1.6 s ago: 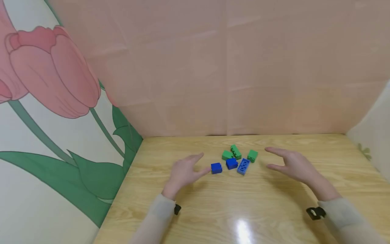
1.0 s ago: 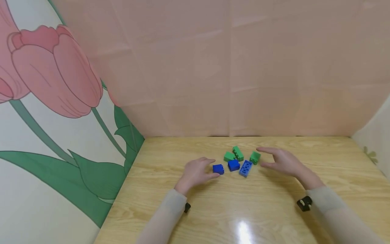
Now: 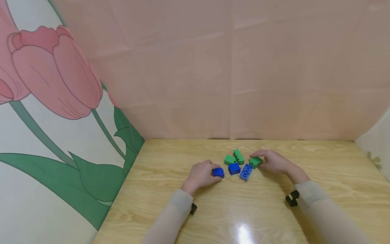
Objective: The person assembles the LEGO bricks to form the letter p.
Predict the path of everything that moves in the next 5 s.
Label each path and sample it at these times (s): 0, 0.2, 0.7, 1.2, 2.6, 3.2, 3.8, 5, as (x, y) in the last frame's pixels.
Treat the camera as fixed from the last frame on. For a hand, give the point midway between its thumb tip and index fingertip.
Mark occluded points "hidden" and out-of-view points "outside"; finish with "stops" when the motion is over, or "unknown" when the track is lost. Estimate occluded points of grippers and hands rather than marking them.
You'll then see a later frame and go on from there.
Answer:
dark blue square brick: (218, 173) (218, 172) (219, 172) (223, 171) (238, 189) (239, 191) stops
green square brick: (255, 162) (256, 162) (256, 162) (260, 161) (260, 167) (258, 168) (256, 172) (242, 185)
left hand: (229, 173) (228, 174) (229, 173) (234, 173) (246, 193) stops
right hand: (262, 162) (261, 163) (262, 163) (266, 164) (266, 169) (264, 170) (263, 175) (251, 188)

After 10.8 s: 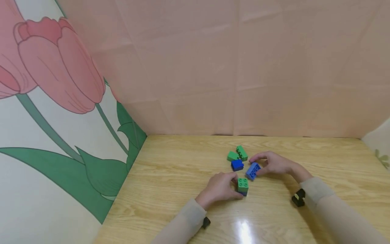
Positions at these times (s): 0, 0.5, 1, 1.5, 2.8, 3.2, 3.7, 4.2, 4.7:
long light blue brick: (253, 171) (257, 173) (257, 174) (258, 174) (259, 170) (257, 172) (252, 177) (249, 180) (249, 181)
right hand: (260, 169) (264, 171) (265, 170) (269, 173) (267, 171) (265, 174) (260, 180) (258, 183) (257, 183)

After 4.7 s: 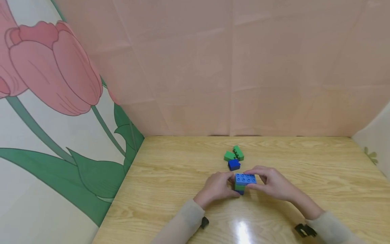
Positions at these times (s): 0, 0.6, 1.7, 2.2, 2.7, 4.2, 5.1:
right hand: (253, 181) (253, 181) (253, 181) (253, 181) (252, 181) (248, 163) (245, 165)

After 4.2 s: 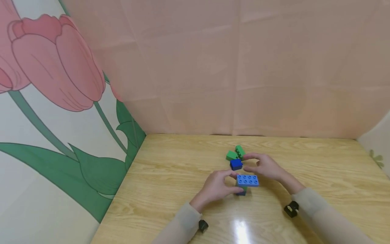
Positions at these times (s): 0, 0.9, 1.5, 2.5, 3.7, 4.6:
dark blue square brick: (236, 165) (238, 165) (244, 167) (246, 168) (251, 164) (246, 168)

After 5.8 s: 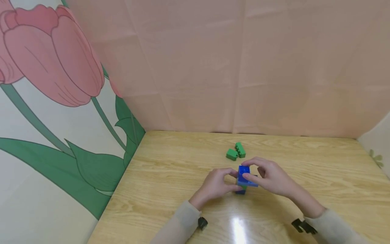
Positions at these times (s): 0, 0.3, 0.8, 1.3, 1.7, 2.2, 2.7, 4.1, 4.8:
right hand: (251, 172) (250, 174) (250, 174) (252, 174) (253, 174) (250, 174) (250, 174) (254, 159) (245, 155)

